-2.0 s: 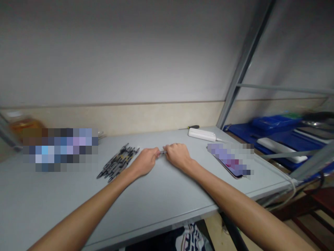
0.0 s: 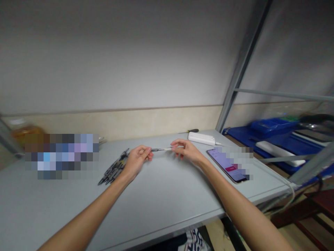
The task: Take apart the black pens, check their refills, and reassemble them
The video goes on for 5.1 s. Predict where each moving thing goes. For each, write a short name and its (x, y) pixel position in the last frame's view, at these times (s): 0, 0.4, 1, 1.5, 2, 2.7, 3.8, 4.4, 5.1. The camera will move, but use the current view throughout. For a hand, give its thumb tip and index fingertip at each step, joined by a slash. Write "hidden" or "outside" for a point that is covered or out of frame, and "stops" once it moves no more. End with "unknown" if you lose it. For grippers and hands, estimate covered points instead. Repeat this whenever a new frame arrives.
black pen: (161, 149) (161, 148) (156, 149) (149, 146) (154, 147) (159, 149) (160, 148) (161, 148) (163, 151)
left hand: (152, 148)/(151, 151) (152, 148)/(149, 152) (143, 145)/(143, 159) (137, 142)/(137, 155) (140, 144)/(140, 156) (150, 145)/(146, 155) (152, 148)/(147, 151) (152, 148)/(148, 151) (154, 152)/(151, 153)
right hand: (171, 149)/(171, 146) (172, 150)/(172, 146) (174, 148)/(173, 144) (179, 141)/(179, 137) (174, 146)/(174, 142) (171, 147)/(172, 146) (172, 146)/(172, 149) (172, 145)/(172, 149) (172, 148)/(172, 156)

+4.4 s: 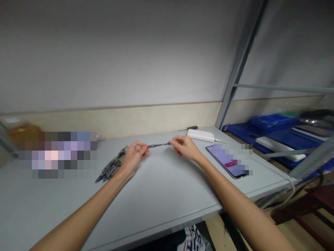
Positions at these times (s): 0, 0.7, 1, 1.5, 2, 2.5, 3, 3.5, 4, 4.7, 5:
black pen: (159, 145) (161, 148) (162, 150) (162, 150) (163, 151) (168, 148) (183, 152) (184, 152) (184, 153) hidden hidden
left hand: (150, 145)/(146, 148) (152, 148)/(148, 150) (157, 153)/(157, 158) (154, 153)/(158, 153) (155, 154)/(159, 153) (162, 159)/(163, 155) (163, 161)/(162, 160) (156, 157)/(156, 160) (150, 154)/(150, 153) (138, 157)/(143, 155) (137, 155)/(142, 154)
right hand: (169, 142)/(170, 146) (170, 145)/(171, 153) (169, 144)/(173, 151) (168, 146)/(169, 154) (169, 148)/(170, 156) (176, 131)/(174, 133) (194, 130)/(197, 138) (198, 128)/(198, 136) (194, 126)/(196, 136) (190, 149)/(187, 146) (194, 148)/(189, 148)

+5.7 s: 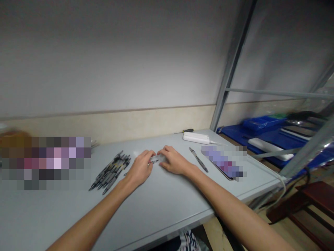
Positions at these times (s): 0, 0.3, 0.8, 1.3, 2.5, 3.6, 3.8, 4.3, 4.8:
left hand: (150, 162)/(157, 158) (155, 162)/(158, 159) (153, 157)/(154, 158) (152, 163)/(157, 161) (155, 162)/(156, 163) (150, 164)/(151, 167) (150, 166)/(150, 169) (158, 160)/(159, 160) (155, 153)/(155, 161)
right hand: (162, 164)/(157, 155) (162, 160)/(163, 164) (162, 160)/(162, 158) (159, 167)/(170, 168) (159, 165)/(162, 169) (158, 158)/(159, 161) (157, 158)/(160, 162) (163, 153)/(166, 156) (161, 152)/(165, 155)

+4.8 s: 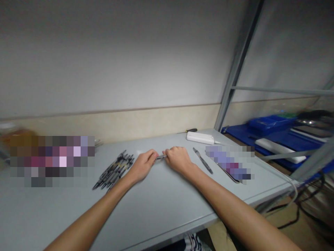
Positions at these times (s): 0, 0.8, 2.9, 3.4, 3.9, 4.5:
black pen: (161, 157) (159, 150) (150, 147) (150, 147) (154, 148) (158, 151)
left hand: (157, 153)/(158, 161) (151, 150)/(150, 153) unknown
right hand: (164, 152)/(167, 155) (168, 148)/(173, 157) (171, 147)/(172, 145) (172, 147)/(173, 144) (170, 150)/(171, 147) (167, 150)/(169, 154)

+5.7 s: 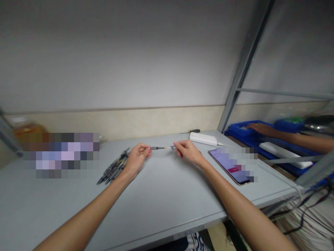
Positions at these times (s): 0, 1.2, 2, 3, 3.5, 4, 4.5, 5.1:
black pen: (162, 148) (163, 149) (165, 157) (165, 152) (182, 147) (190, 155) stops
left hand: (153, 148)/(150, 149) (154, 148)/(150, 151) (165, 159)/(165, 164) (159, 155)/(161, 157) (163, 162)/(164, 157) (161, 160)/(161, 163) (159, 161)/(160, 164) (159, 162)/(159, 167)
right hand: (174, 142)/(178, 155) (168, 153)/(170, 146) (167, 157)/(170, 158) (163, 155)/(166, 152) (189, 130)/(188, 131) (204, 128)/(204, 140) (201, 129)/(203, 139) (204, 127)/(207, 138)

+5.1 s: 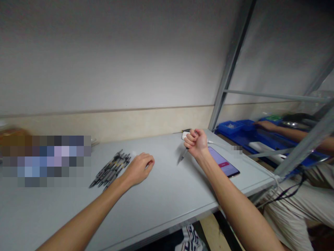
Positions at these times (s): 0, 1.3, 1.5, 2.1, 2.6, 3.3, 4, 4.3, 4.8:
black pen: (184, 154) (186, 146) (187, 147) (187, 148) (189, 151) (193, 156) stops
black pen: hidden hidden hidden hidden hidden (153, 149) (158, 155) (155, 160) (155, 159)
left hand: (153, 162)/(153, 166) (154, 163)/(154, 168) (154, 164)/(153, 168) (149, 162)/(151, 162) (130, 161)/(135, 158) (146, 154)/(148, 152) (152, 158)/(156, 154) (148, 158)/(149, 161) (150, 161)/(150, 163)
right hand: (195, 127)/(197, 137) (185, 149)/(186, 144) (189, 151)/(186, 145) (190, 150)/(188, 145) (179, 150)/(179, 145) (162, 150)/(163, 152) (158, 158)/(161, 163) (157, 163)/(160, 164) (159, 156)/(160, 158)

